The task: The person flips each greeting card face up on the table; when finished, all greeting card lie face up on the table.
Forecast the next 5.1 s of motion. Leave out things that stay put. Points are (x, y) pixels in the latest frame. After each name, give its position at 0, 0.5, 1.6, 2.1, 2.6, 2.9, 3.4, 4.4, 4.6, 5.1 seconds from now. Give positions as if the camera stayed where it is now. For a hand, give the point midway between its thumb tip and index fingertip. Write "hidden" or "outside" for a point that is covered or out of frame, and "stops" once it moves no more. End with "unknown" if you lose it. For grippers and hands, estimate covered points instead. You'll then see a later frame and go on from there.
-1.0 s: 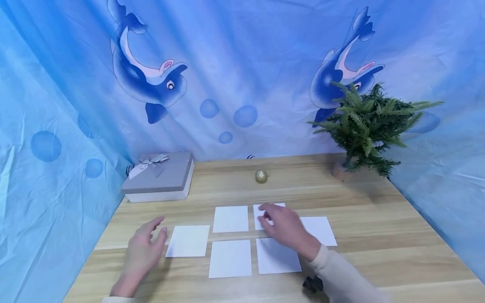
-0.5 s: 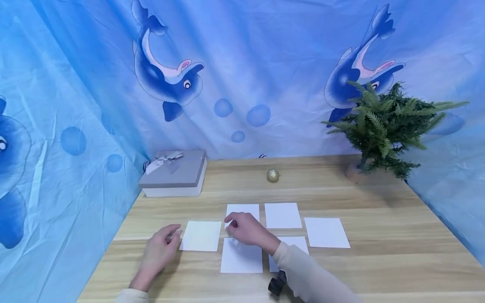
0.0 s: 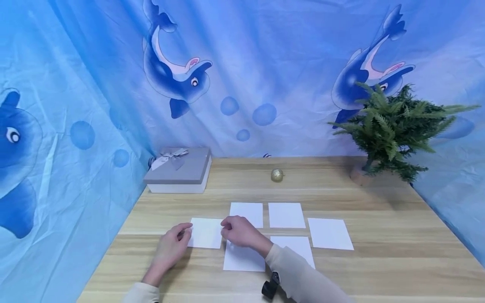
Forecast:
white calligraphy greeting card: (205, 233) (205, 232) (199, 225) (202, 230) (199, 235) stops
left hand: (186, 230) (185, 228) (173, 220) (176, 228) (175, 235) (177, 237) (177, 237) (189, 219) (210, 207) (231, 208)
right hand: (217, 231) (215, 231) (211, 228) (217, 221) (214, 225) (215, 224) (216, 223) (240, 206) (258, 204) (263, 211)

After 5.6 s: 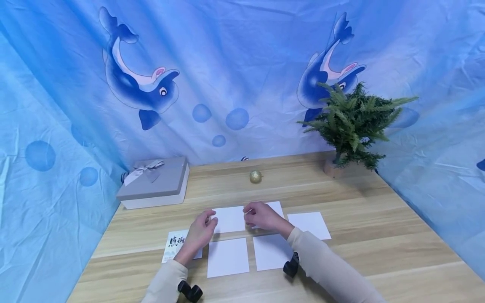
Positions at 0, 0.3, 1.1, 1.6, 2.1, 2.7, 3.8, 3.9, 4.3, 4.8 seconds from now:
pink greeting card: (228, 220) (228, 220) (226, 214) (224, 209) (225, 212) (225, 214) (228, 218) stops
left hand: (211, 217) (211, 217) (203, 213) (198, 212) (197, 214) (202, 215) (197, 222) (192, 228) (194, 249) (194, 249)
right hand: (240, 217) (237, 219) (238, 214) (238, 211) (239, 208) (241, 215) (244, 225) (245, 233) (247, 255) (248, 251)

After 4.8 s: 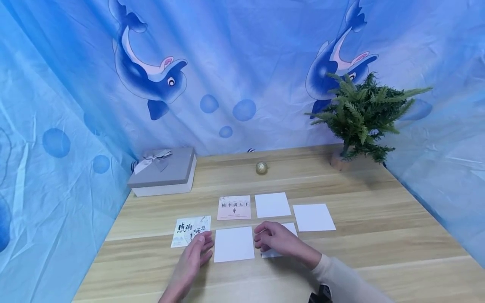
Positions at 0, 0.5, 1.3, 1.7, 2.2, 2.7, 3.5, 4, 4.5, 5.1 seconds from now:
pink greeting card: (234, 244) (233, 244) (231, 235) (231, 229) (234, 232) (234, 232) (232, 238) stops
left hand: (201, 236) (202, 234) (199, 233) (198, 233) (198, 235) (206, 237) (205, 241) (207, 242) (208, 242) (249, 209)
right hand: (254, 240) (250, 240) (249, 233) (248, 232) (250, 231) (250, 234) (246, 242) (243, 246) (245, 250) (283, 209)

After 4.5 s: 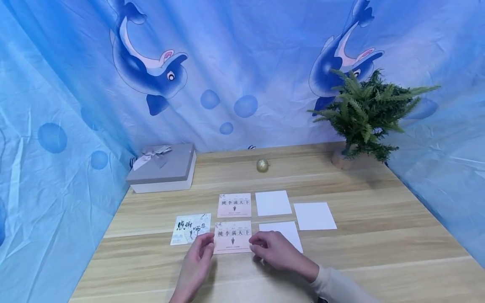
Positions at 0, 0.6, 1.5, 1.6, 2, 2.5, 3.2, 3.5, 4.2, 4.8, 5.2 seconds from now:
left hand: (209, 241) (250, 207) (254, 202) (254, 202) (251, 201) (249, 199) (250, 201) (250, 202) (252, 203) stops
right hand: (245, 249) (285, 208) (288, 201) (288, 201) (290, 199) (291, 197) (291, 195) (291, 197) (288, 199) stops

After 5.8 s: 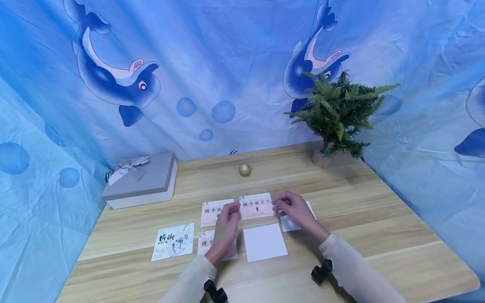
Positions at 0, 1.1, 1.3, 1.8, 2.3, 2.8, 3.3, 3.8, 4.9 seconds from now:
white calligraphy greeting card: (264, 242) (265, 242) (265, 242) (266, 242) (266, 237) (269, 233) (269, 231) (268, 235) (265, 239)
left hand: (234, 211) (239, 248) (240, 248) (237, 245) (233, 242) (234, 241) (233, 240) (234, 242) (239, 245)
right hand: (273, 205) (281, 237) (280, 238) (281, 236) (281, 232) (285, 232) (285, 231) (285, 233) (280, 236)

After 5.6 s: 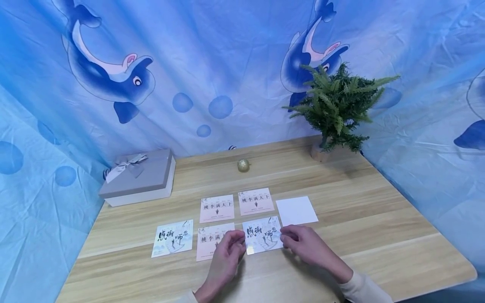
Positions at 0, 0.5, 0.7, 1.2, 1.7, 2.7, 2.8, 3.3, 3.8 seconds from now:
pink greeting card: (297, 211) (297, 211) (297, 211) (297, 211) (298, 211) (296, 204) (296, 203) (298, 200) (301, 203)
left hand: (239, 242) (244, 241) (252, 237) (273, 215) (275, 210) (271, 207) (272, 206) (274, 208) (277, 214)
right hand: (276, 236) (280, 235) (291, 225) (312, 210) (308, 208) (312, 201) (312, 201) (312, 197) (317, 199)

